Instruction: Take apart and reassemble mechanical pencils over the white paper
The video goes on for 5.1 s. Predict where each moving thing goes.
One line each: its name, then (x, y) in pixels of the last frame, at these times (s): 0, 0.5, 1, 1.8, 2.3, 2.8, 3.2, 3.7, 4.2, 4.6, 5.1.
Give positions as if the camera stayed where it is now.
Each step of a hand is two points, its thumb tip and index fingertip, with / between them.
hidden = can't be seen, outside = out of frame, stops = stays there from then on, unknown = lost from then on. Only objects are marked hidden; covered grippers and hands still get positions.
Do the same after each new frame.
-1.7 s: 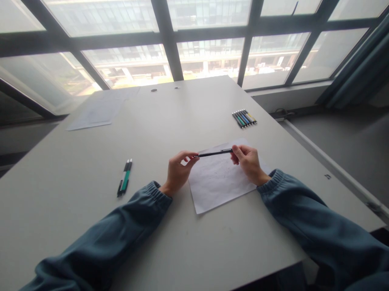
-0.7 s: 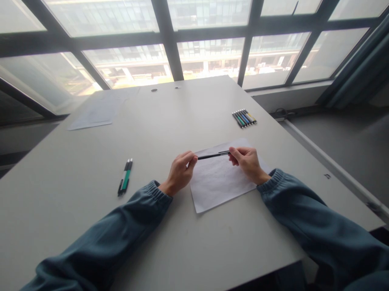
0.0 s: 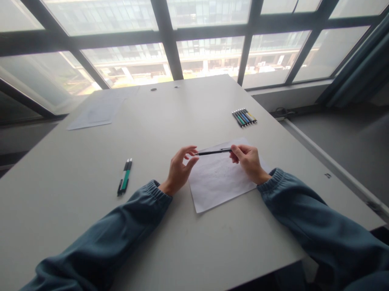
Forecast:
black pen barrel: (216, 151) (216, 151) (216, 152) (214, 154) (217, 152) (217, 153) (217, 153) (217, 154) (218, 152) (228, 146) (232, 136)
left hand: (199, 156)/(196, 148) (199, 157)/(198, 155) (198, 155)/(197, 159) (198, 155)/(198, 165) (196, 155)/(199, 154) (202, 158)/(200, 157) (201, 158)/(199, 161) (198, 156)/(202, 163) (200, 157)/(202, 156) (197, 154)/(197, 155) (194, 153)/(196, 158)
right hand: (232, 145)/(230, 156) (232, 145)/(231, 156) (232, 146)/(231, 156) (228, 150)/(228, 151) (231, 148)/(232, 150) (231, 147)/(232, 150) (231, 148)/(231, 151) (231, 148)/(232, 151) (232, 147)/(234, 149) (242, 140)/(243, 142) (243, 138)/(245, 138)

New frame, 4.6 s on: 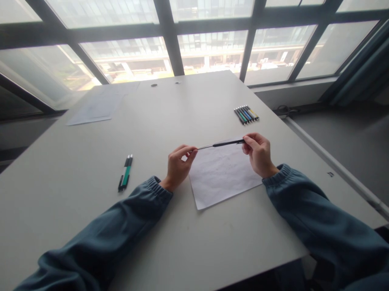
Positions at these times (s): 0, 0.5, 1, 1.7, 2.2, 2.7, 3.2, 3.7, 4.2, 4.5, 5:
black pen barrel: (229, 143) (233, 133) (224, 151) stops
thin pen refill: (206, 147) (201, 144) (207, 147) (215, 154) (216, 155) (220, 159) stops
left hand: (197, 151)/(198, 152) (195, 150)/(196, 154) (200, 152)/(199, 155) (206, 157)/(206, 157) (205, 156)/(205, 157) (206, 162)/(207, 161) (201, 156)/(207, 152) (199, 154)/(203, 155) (198, 156)/(203, 152) (188, 153)/(197, 141) (191, 154)/(196, 147)
right hand: (243, 137)/(245, 139) (245, 135)/(246, 135) (236, 146)/(235, 147) (234, 144)/(230, 143) (228, 153)/(226, 156) (230, 156)/(227, 161) (228, 153)/(230, 158) (233, 145)/(236, 155) (233, 146)/(235, 154) (245, 140)/(238, 137) (246, 146)/(241, 144)

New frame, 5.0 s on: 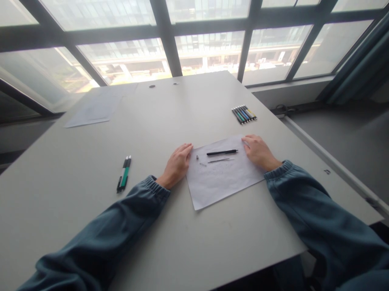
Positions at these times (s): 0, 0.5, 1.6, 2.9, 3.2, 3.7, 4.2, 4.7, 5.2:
thin pen refill: (219, 161) (219, 161) (219, 161) (219, 157) (218, 158) (216, 159) (215, 160) (217, 150) (217, 150)
left hand: (190, 154)/(195, 147) (191, 154)/(195, 148) (204, 160)/(204, 160) (203, 158)/(201, 159) (203, 159)/(202, 159) (204, 160)/(205, 161) (206, 162)/(208, 161) (199, 155)/(200, 151) (198, 152)/(198, 152)
right hand: (244, 145)/(240, 143) (244, 145)/(241, 143) (232, 147)/(230, 149) (229, 155)/(228, 159) (228, 155)/(228, 159) (224, 159)/(224, 161) (223, 160)/(221, 164) (228, 152)/(226, 155) (228, 152)/(226, 155)

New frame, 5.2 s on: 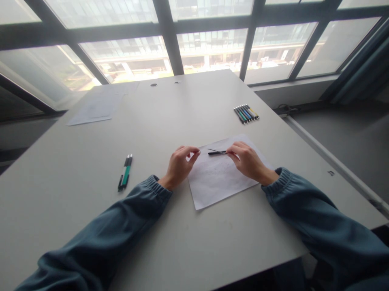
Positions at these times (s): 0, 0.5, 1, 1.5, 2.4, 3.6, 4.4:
black pen barrel: (223, 153) (223, 153) (223, 153) (223, 153) (223, 153) (234, 143) (227, 148)
thin pen refill: (218, 151) (216, 153) (215, 157) (215, 160) (215, 164) (202, 146) (207, 151)
left hand: (199, 153)/(199, 153) (201, 154)/(202, 153) (204, 157)/(204, 156) (207, 161)/(207, 158) (208, 165)/(210, 165) (195, 151)/(196, 152) (200, 154)/(202, 155)
right hand: (229, 153)/(227, 156) (228, 155)/(225, 158) (226, 156)/(224, 160) (225, 159)/(223, 163) (232, 147)/(226, 144) (237, 145)/(235, 144) (233, 147)/(231, 148)

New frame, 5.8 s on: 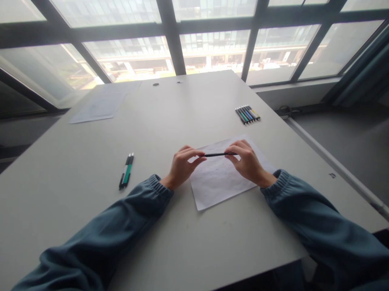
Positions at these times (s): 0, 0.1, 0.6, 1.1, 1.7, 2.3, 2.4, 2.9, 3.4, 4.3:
left hand: (207, 158)/(205, 155) (207, 158)/(205, 155) (207, 158)/(205, 155) (207, 158)/(206, 156) (199, 151)/(198, 162) (204, 155)/(202, 156) (205, 155)/(203, 155) (208, 161)/(204, 147) (203, 154)/(200, 162) (204, 155)/(203, 153)

